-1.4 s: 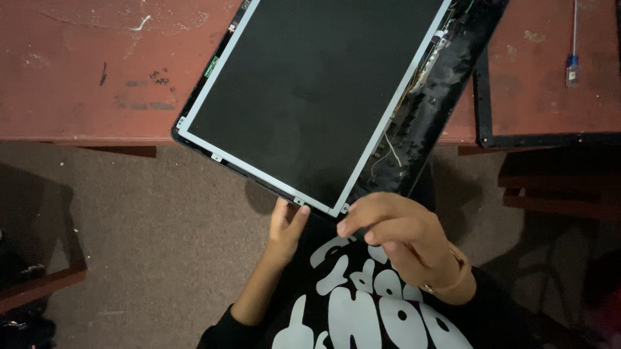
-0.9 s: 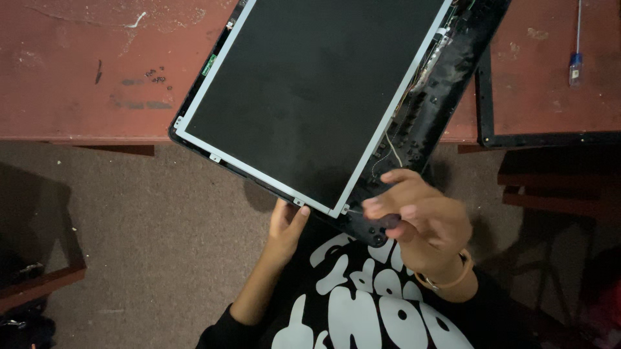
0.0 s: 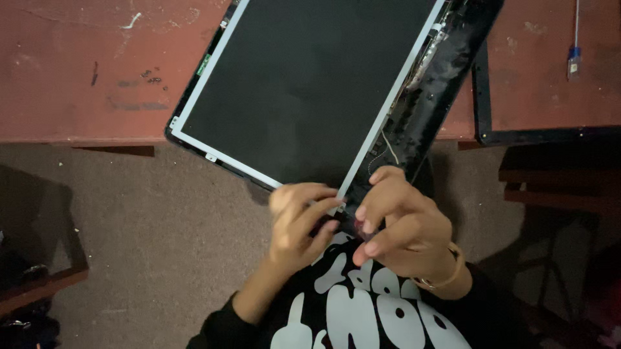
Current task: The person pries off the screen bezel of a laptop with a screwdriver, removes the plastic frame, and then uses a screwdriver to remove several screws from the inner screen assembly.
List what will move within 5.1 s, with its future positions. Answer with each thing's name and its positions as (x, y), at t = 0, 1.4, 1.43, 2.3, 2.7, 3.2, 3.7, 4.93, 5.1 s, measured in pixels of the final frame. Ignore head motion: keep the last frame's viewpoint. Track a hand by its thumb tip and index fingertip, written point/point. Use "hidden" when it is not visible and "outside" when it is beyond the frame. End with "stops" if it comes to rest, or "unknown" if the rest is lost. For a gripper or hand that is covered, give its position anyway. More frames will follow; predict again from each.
red-handled screwdriver: (360, 227) (365, 222) (365, 224) (365, 221) (365, 219) (368, 214) (371, 208) (429, 197) (418, 184)
left hand: (334, 221)/(341, 202) (357, 221)/(359, 223) (361, 220)/(359, 224) (368, 222)/(362, 214) (368, 222)/(366, 213) (359, 222)/(361, 201) (343, 209)/(341, 198) (220, 151)/(230, 144) (114, 101)/(121, 112)
right hand: (356, 258)/(372, 250) (381, 256)/(355, 240) (374, 259)/(356, 240) (357, 285)/(348, 221) (376, 258)/(349, 239) (370, 248)/(355, 226) (380, 230)/(357, 213) (468, 205)/(479, 189) (456, 183)/(467, 167)

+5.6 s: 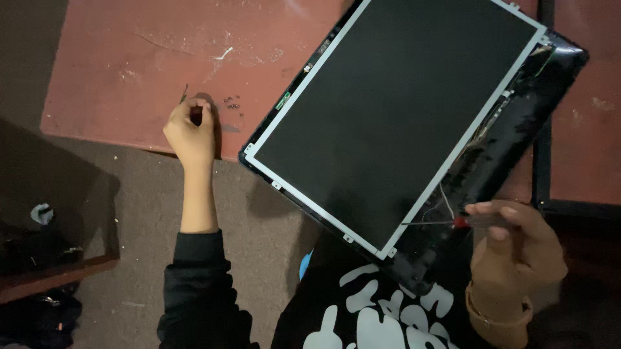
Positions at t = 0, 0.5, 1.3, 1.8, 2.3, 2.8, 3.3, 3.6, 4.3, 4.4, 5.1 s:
red-handled screwdriver: (460, 223) (462, 223) (462, 224) (404, 241) (389, 251) (389, 250) (388, 252) (388, 253) (386, 255) (387, 255) (376, 258)
tiny screw: (201, 104) (193, 103) (182, 101) (186, 106) stops
left hand: (202, 107)/(206, 105) (188, 89)/(189, 89) (182, 107)/(181, 92) (211, 151)/(211, 143) (333, 230)/(341, 229) (330, 234)/(344, 235) (334, 239)/(352, 235) (335, 237)/(353, 236) (349, 240)/(354, 238) (352, 239)/(355, 238) (338, 238)/(350, 230)
right hand: (492, 223)/(503, 205) (497, 224)/(507, 207) (498, 227)/(512, 211) (436, 250)/(442, 230) (411, 264)/(412, 250) (414, 257)/(411, 246) (412, 263)/(410, 250) (411, 265)/(410, 252) (410, 267)/(408, 254) (411, 269)/(408, 255) (375, 259)/(363, 267)

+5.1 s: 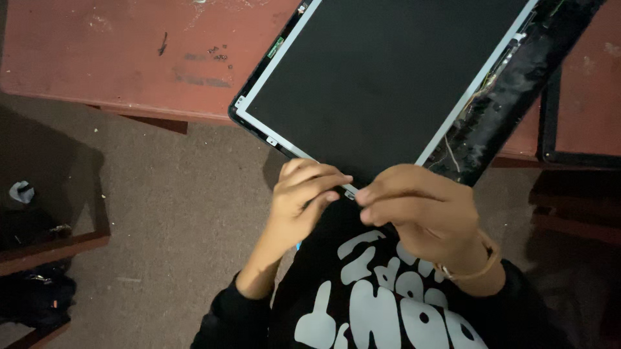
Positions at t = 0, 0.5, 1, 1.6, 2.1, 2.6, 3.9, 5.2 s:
left hand: (336, 190)/(348, 182) (360, 203)/(364, 202) (366, 215)/(370, 211) (369, 208)/(373, 199) (361, 197)/(360, 203) (359, 201)/(364, 207) (364, 211)/(379, 198) (355, 200)/(353, 197)
right hand: (379, 202)/(365, 212) (374, 240)/(354, 213) (384, 212)/(373, 241) (381, 230)/(358, 240) (405, 229)/(352, 225) (404, 227)/(355, 216) (372, 215)/(373, 184) (409, 204)/(377, 205)

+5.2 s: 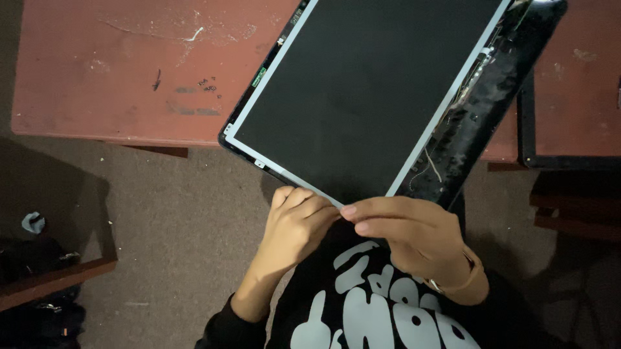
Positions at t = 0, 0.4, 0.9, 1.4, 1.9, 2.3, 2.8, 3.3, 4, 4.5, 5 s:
red-handled screwdriver: hidden (382, 196) (355, 162) (257, 127) (209, 64) (223, 74) (215, 89) (216, 91) (176, 89) (176, 94) hidden
left hand: (341, 215)/(340, 211) (198, 131)/(212, 131) (154, 88)/(147, 78) (148, 91)/(144, 78) (136, 90)/(135, 86) (123, 92)/(130, 88) (128, 91)/(134, 87) (128, 91)/(134, 87) (190, 101)/(209, 84) (217, 104)/(219, 101) (215, 109)/(209, 111)
right hand: (379, 219)/(351, 221) (420, 196)/(417, 202) (383, 163)/(400, 129) (285, 125)/(276, 115) (201, 77)/(207, 48) (225, 80)/(231, 38) (211, 99)/(217, 58) (215, 100)/(221, 63) (170, 94)/(169, 77) (165, 97)/(155, 95) (150, 98)/(157, 102)

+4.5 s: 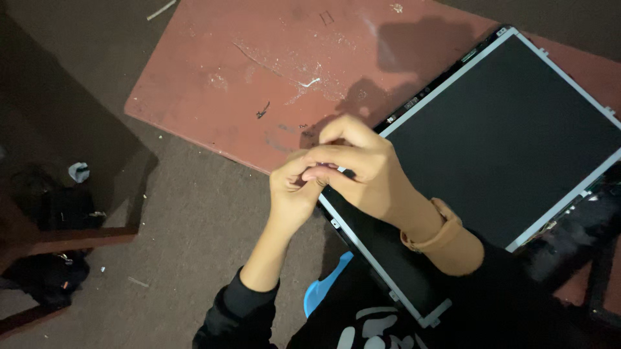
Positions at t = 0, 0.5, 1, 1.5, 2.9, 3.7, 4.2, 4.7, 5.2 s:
red-handled screwdriver: (321, 167) hidden hidden hidden hidden (329, 167) (327, 170) (393, 143) (459, 108)
left hand: (329, 167)/(333, 165) (324, 169)/(321, 172) (328, 175)/(324, 170) (321, 189)/(317, 174) (312, 186)/(313, 173) (315, 183)/(315, 178) (320, 178)/(316, 171) (315, 179)/(314, 183) (319, 182)/(311, 183)
right hand: (310, 165)/(304, 162) (306, 169)/(306, 171) (308, 178)/(300, 171) (309, 184)/(292, 167) (311, 191)/(305, 192) (328, 169)/(318, 166) (336, 162)/(319, 165) (414, 139)/(413, 125) (499, 98)/(490, 98)

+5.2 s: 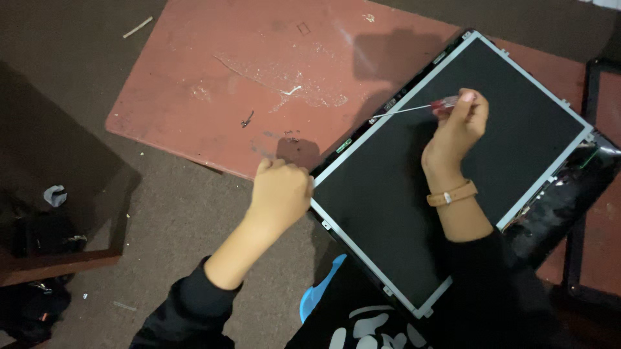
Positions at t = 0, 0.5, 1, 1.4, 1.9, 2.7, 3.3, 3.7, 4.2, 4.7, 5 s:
red-handled screwdriver: (435, 105) (421, 108) (418, 109) (417, 107) (418, 108) (418, 106) (418, 105) (419, 104) (434, 106) (538, 278) (560, 330)
laptop screen assembly: (463, 174) (463, 174) (463, 174) (463, 174) (463, 174) (463, 174) (463, 174) (463, 174) (463, 174) (449, 192) (435, 187)
left hand: (307, 183)/(299, 185) (297, 182)/(296, 184) (306, 193)/(302, 182) (309, 184)/(299, 184) (298, 184)/(298, 178) (305, 185)/(298, 182) (234, 119)/(227, 118) (238, 120)/(239, 116) (231, 128)/(225, 121) (300, 202)/(304, 179) (289, 217)/(295, 190)
right hand: (471, 94)/(462, 94) (456, 93)/(444, 94) (448, 93)/(438, 94) (449, 91)/(440, 92) (447, 93)/(437, 94) (448, 92)/(439, 92) (450, 89)/(439, 92) (451, 88)/(440, 89) (470, 99)/(457, 97) (571, 255)/(551, 253) (620, 324)/(587, 313)

